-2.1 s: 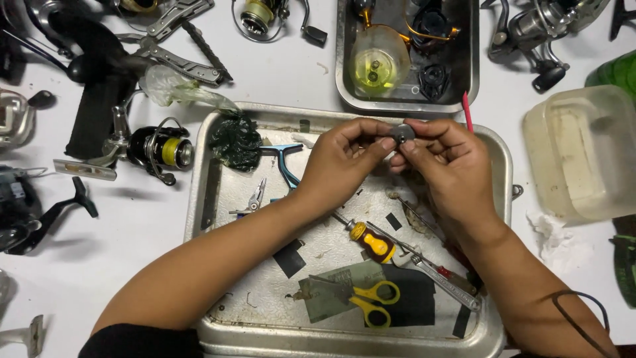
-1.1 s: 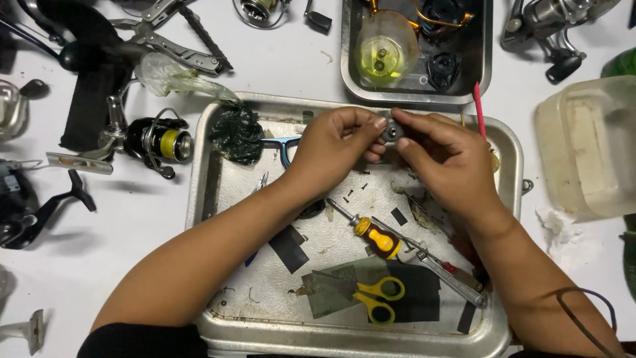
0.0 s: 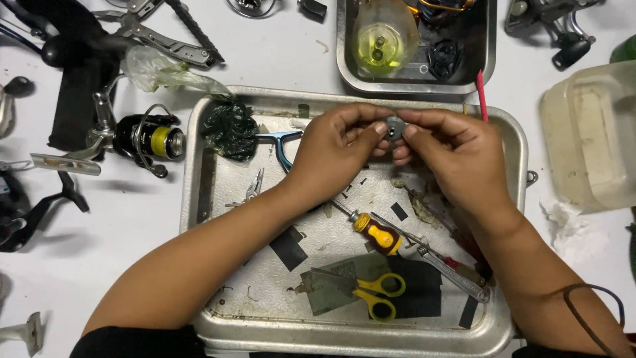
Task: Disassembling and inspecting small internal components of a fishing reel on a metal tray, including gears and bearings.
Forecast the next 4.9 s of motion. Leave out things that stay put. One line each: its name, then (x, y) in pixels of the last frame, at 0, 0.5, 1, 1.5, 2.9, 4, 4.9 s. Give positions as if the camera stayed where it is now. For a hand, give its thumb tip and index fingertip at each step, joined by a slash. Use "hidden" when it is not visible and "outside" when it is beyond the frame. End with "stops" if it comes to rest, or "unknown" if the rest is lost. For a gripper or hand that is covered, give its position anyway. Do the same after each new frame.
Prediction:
left hand: (381, 126)/(391, 113) (385, 126)/(390, 110) (389, 141)/(393, 117) (390, 139)/(392, 116) (387, 122)/(400, 102) (384, 129)/(397, 94) (387, 114)/(390, 79)
right hand: (407, 132)/(401, 113) (405, 133)/(409, 110) (397, 139)/(404, 115) (406, 133)/(405, 113) (399, 137)/(404, 127) (404, 132)/(406, 122) (409, 130)/(413, 119)

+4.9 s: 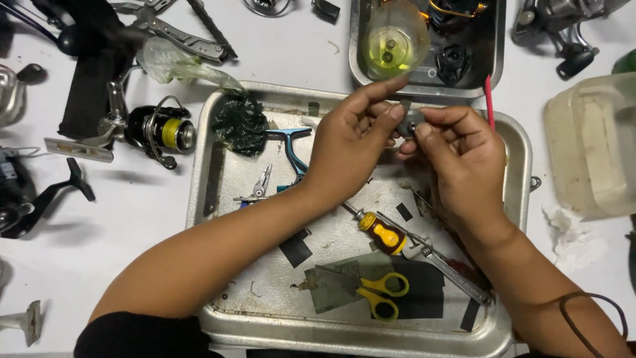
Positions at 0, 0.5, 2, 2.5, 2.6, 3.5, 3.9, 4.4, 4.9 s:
small gray metal gear with shaft: (410, 123) (418, 115) (406, 119) (406, 119) (405, 120) (397, 125) (393, 129) (403, 121) (406, 117)
small dark sandpaper piece: (404, 105) (393, 98) hidden hidden hidden hidden hidden hidden (393, 102)
left hand: (401, 111)/(403, 77) (392, 109)/(391, 86) (393, 117)/(397, 118) (397, 122)/(398, 119) (394, 121)/(395, 121) (383, 117)/(387, 123) (378, 116)/(383, 125) (388, 118)/(391, 118) (392, 104)/(395, 114)
right hand: (420, 129)/(424, 118) (427, 119)/(428, 92) (413, 129)/(416, 121) (412, 126)/(410, 120) (410, 129)/(412, 120) (408, 132)/(405, 118) (400, 138)/(399, 122) (412, 128)/(409, 112) (416, 127)/(411, 108)

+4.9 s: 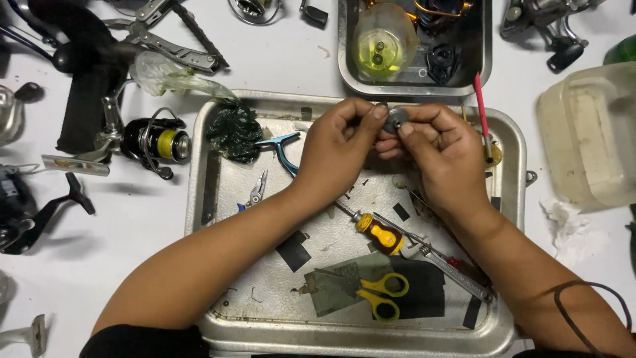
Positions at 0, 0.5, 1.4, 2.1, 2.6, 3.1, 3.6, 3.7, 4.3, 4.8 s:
small gray metal gear with shaft: (396, 120) (405, 108) (411, 106) (399, 113) (391, 124) (392, 119) (390, 125) stops
left hand: (380, 108)/(385, 117) (377, 107)/(378, 96) (382, 113)/(378, 103) (386, 119)/(384, 96) (378, 114)/(382, 109) (383, 126)/(388, 115) (382, 124)/(389, 118) (380, 125)/(386, 119) (382, 133)/(386, 124) (380, 129)/(385, 125)
right hand: (406, 129)/(400, 111) (412, 118)/(407, 91) (422, 115)/(426, 107) (405, 124)/(406, 103) (396, 133)/(401, 116) stops

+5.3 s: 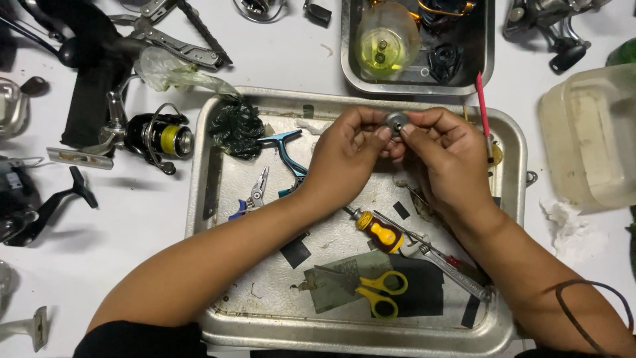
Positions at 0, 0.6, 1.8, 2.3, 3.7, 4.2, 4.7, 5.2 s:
small gray metal gear with shaft: (396, 122) (394, 122) (395, 112) (401, 129) (368, 90) (363, 82) (352, 72) (373, 107)
small dirty tissue scrap: (388, 152) (388, 152) (388, 152) (388, 152) (388, 152) (388, 152) (383, 150) (423, 125)
left hand: (388, 131)/(390, 121) (382, 112)/(386, 114) (387, 127)/(389, 111) (394, 137)/(402, 123) (359, 96)/(367, 74) (358, 96)/(362, 67) (349, 84)/(352, 58) (368, 112)/(382, 88)
right hand: (404, 129)/(403, 118) (403, 127)/(404, 116) (402, 130)/(399, 128) (413, 126)/(397, 117) (406, 164)/(395, 159) (419, 166)/(390, 161) (405, 155)/(388, 147) (427, 130)/(421, 137)

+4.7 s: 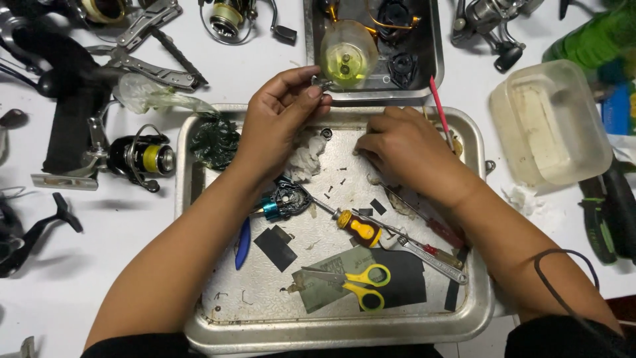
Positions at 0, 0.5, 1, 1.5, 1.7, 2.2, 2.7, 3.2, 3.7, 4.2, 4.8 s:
small gray metal gear with shaft: (320, 84) (341, 112) (347, 122) (351, 127) (350, 126) (354, 129) (359, 139) (360, 139) (362, 136) (362, 133) (364, 129)
small dirty tissue scrap: (357, 152) (387, 125) (385, 113) (376, 121) (382, 111) (372, 122) (365, 134) hidden hidden hidden hidden
left hand: (318, 94)/(319, 71) (336, 117)/(348, 95) (337, 131)/(350, 110) (338, 127)/(354, 112) (339, 127)/(353, 114) (345, 136)/(357, 120) (350, 139)/(359, 128) (351, 142)/(360, 124) (356, 148)/(361, 119) (359, 149)/(361, 120) (366, 140)/(360, 123)
right hand: (377, 155)/(361, 149) (392, 129)/(388, 136) (390, 112)/(386, 112) (385, 120)/(381, 111) (389, 113)/(383, 105) (373, 126)/(373, 118) (367, 136)/(366, 135) (369, 134)/(368, 135) (371, 133)/(372, 131) (372, 132)/(372, 130) (368, 140)/(374, 133)

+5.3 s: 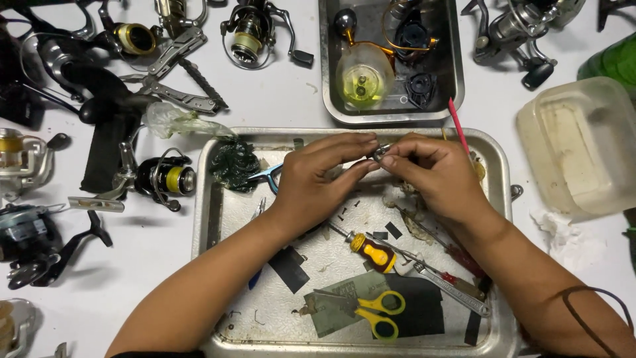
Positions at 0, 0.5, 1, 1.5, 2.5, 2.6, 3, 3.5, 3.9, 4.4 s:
small gray metal gear with shaft: (380, 152) (382, 151) (376, 148) (383, 148) (384, 151) (386, 151) (377, 147) (367, 142) (368, 150) (372, 164)
small dirty tissue scrap: hidden hidden hidden hidden hidden hidden hidden (378, 153) (400, 146) (379, 156)
left hand: (377, 163)/(378, 147) (377, 160)/(380, 146) (371, 159)/(366, 132) (377, 162)/(377, 143) (377, 160)/(379, 158) (376, 161)/(380, 159) (373, 157)/(386, 148) (366, 157)/(351, 109) (355, 163)/(362, 122) (358, 167)/(375, 146)
right hand: (384, 162)/(382, 161) (384, 157)/(383, 157) (379, 159)/(381, 156) (385, 156)/(386, 153) (384, 164)/(388, 159) (384, 163)/(386, 159) (382, 161)/(380, 159) (386, 158)/(385, 151) (405, 152)/(412, 140) (386, 158)/(385, 155)

